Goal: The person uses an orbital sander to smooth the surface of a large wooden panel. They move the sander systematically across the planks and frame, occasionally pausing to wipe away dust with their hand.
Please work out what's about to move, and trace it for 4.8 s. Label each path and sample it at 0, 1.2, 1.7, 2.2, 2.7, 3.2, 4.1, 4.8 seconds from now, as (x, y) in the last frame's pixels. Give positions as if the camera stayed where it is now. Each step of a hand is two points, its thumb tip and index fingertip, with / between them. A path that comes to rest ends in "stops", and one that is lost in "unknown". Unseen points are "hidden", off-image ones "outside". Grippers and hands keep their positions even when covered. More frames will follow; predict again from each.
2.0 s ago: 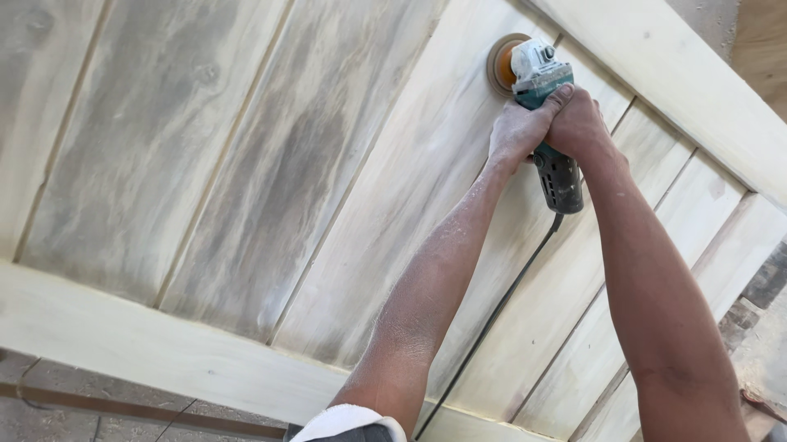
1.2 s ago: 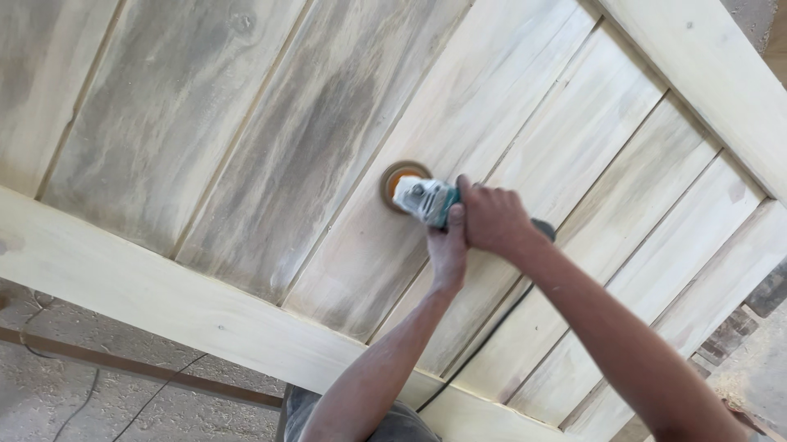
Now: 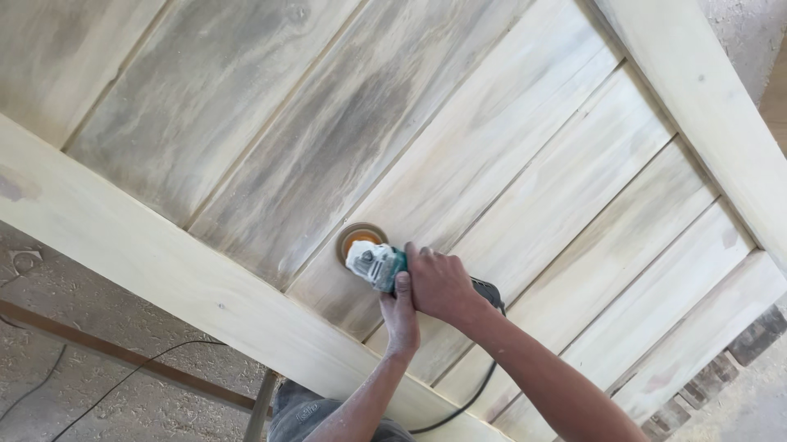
teal and silver corded sander: (387, 269) (504, 219) (438, 278) (481, 217) (358, 301) (404, 292) (598, 40) (579, 129)
left hand: (407, 269)/(403, 253) (522, 226)/(496, 217) (453, 288)/(451, 272) (496, 233)/(477, 224) (369, 304)/(371, 284) (419, 298)/(413, 279) (633, 44)/(586, 64) (612, 129)/(573, 128)
right hand: (416, 269)/(424, 243) (506, 235)/(525, 211) (453, 289)/(465, 269) (473, 245)/(493, 221) (375, 310)/(384, 283) (420, 302)/(431, 281) (600, 71)/(600, 78) (587, 150)/(598, 142)

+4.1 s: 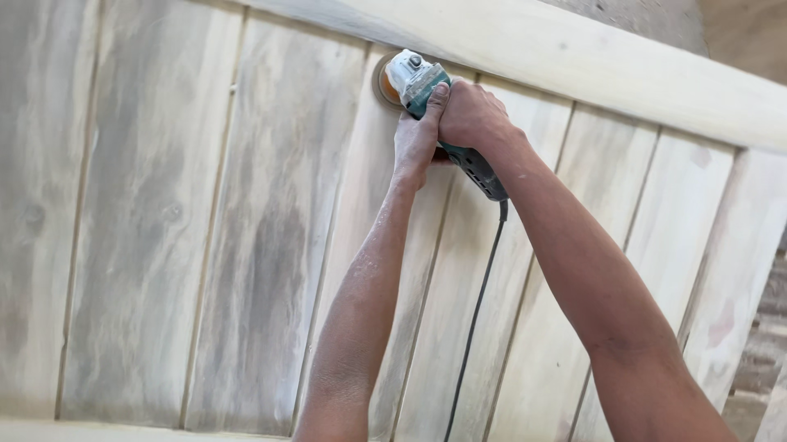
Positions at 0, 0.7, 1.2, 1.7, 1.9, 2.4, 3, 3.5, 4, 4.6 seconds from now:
teal and silver corded sander: (425, 92) (459, 170) (470, 129) (433, 269) (455, 179) (471, 175) (449, 255) (478, 107) (412, 89) (423, 104)
left hand: (447, 91)/(436, 107) (478, 166)/(460, 165) (494, 130)/(468, 143) (449, 274)/(433, 257) (475, 182)/(458, 180) (493, 183)/(467, 182) (466, 264)/(452, 248) (494, 108)/(465, 127) (426, 95)/(419, 107) (438, 102)/(425, 112)
right hand: (443, 117)/(452, 116) (476, 185)/(486, 169) (482, 155)/(497, 140) (453, 291)/(461, 258) (471, 198)/(482, 180) (483, 203)/(497, 178) (469, 280)/(476, 238) (478, 136)/(488, 124) (424, 122)/(434, 116) (438, 131)/(449, 125)

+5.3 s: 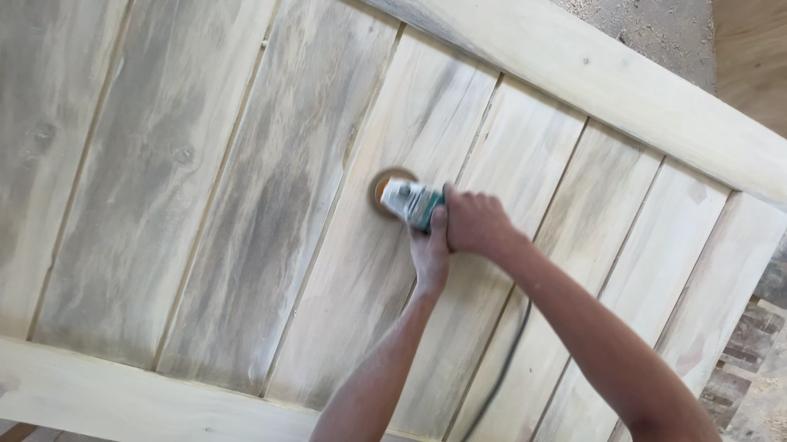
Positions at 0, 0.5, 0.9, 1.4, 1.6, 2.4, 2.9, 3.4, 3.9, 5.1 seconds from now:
teal and silver corded sander: (423, 209) (485, 129) (413, 323) outside outside outside outside outside outside outside
left hand: (441, 209)/(428, 198) (502, 126)/(473, 140) (426, 337)/(421, 315) (349, 388)/(345, 345) (385, 299)/(387, 257) (391, 402)/(382, 365) outside outside outside outside
right hand: (441, 229)/(454, 199) (483, 152)/(498, 135) (427, 346)/(441, 317) outside outside outside outside outside outside outside

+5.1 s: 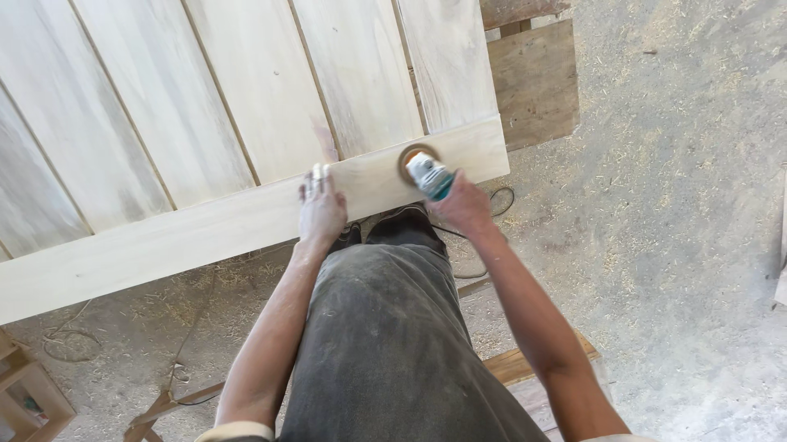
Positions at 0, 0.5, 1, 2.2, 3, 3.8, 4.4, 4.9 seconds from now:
teal and silver corded sander: (437, 183) (503, 160) (320, 174) (178, 165) (122, 98) (202, 175) (212, 178) (220, 164)
left hand: (339, 194)/(323, 166) (392, 199)/(390, 168) (311, 209)/(315, 209) (79, 181)/(64, 169) (169, 173)/(189, 166) (189, 180)/(219, 187) (194, 184)/(228, 189) (198, 173)/(251, 182)
right hand: (426, 206)/(456, 180) (481, 176)/(512, 169) (314, 192)/(334, 164) (180, 180)/(180, 150) (131, 127)/(133, 80) (214, 168)/(230, 161) (224, 182)/(232, 158) (230, 179)/(227, 147)

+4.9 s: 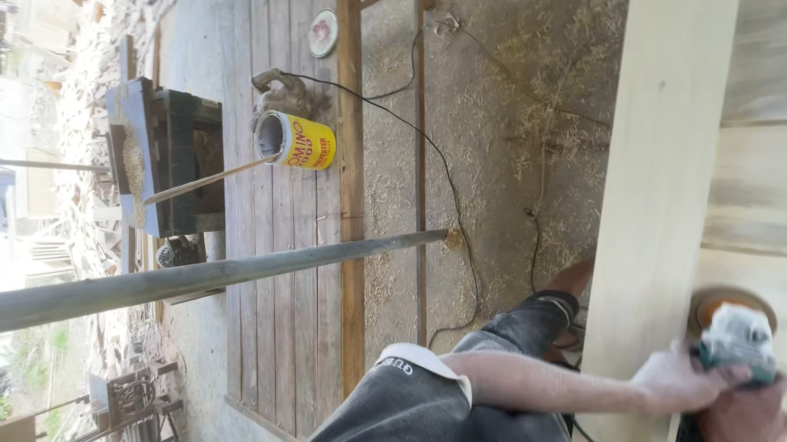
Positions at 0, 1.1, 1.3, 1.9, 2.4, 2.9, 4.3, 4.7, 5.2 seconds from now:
teal and silver corded sander: (735, 356) (732, 293) (722, 375) outside (776, 410) outside (786, 325) outside outside
left hand: (749, 372)/(682, 361) (750, 314)/(706, 306) (738, 398)/(690, 372) outside outside/(759, 404) outside outside/(778, 325) outside outside
right hand: (701, 340)/(753, 358) (707, 300)/(749, 317) (693, 371)/(738, 392) outside (756, 413)/outside outside outside outside outside

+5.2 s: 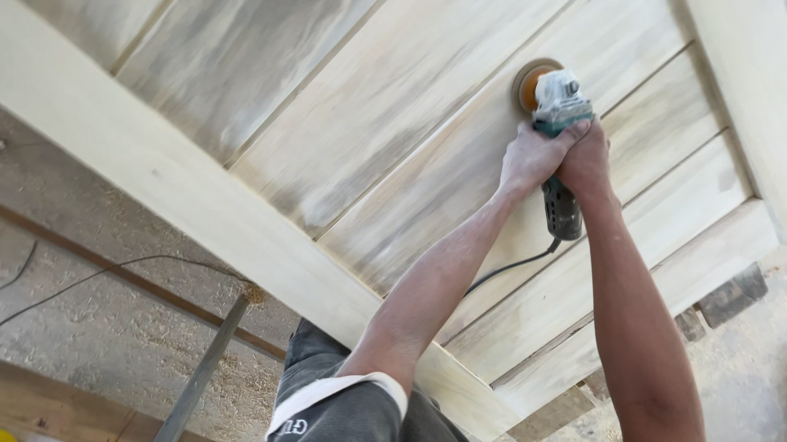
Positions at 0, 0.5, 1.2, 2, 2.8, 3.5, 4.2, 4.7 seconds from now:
teal and silver corded sander: (563, 118) (376, 260) (539, 120) (468, 216) (396, 259) (357, 270) (376, 257) (451, 233)
left hand: (579, 129)/(521, 136) (392, 267)/(382, 249) (560, 132)/(511, 140) (484, 225)/(463, 210) (411, 271)/(398, 255) (366, 275)/(362, 257) (388, 272)/(380, 255) (464, 241)/(442, 231)
right hand: (533, 138)/(551, 121) (387, 275)/(404, 253) (522, 141)/(542, 127) (473, 229)/(488, 208) (398, 274)/(420, 253) (353, 283)/(378, 263) (376, 277)/(398, 258) (449, 247)/(467, 227)

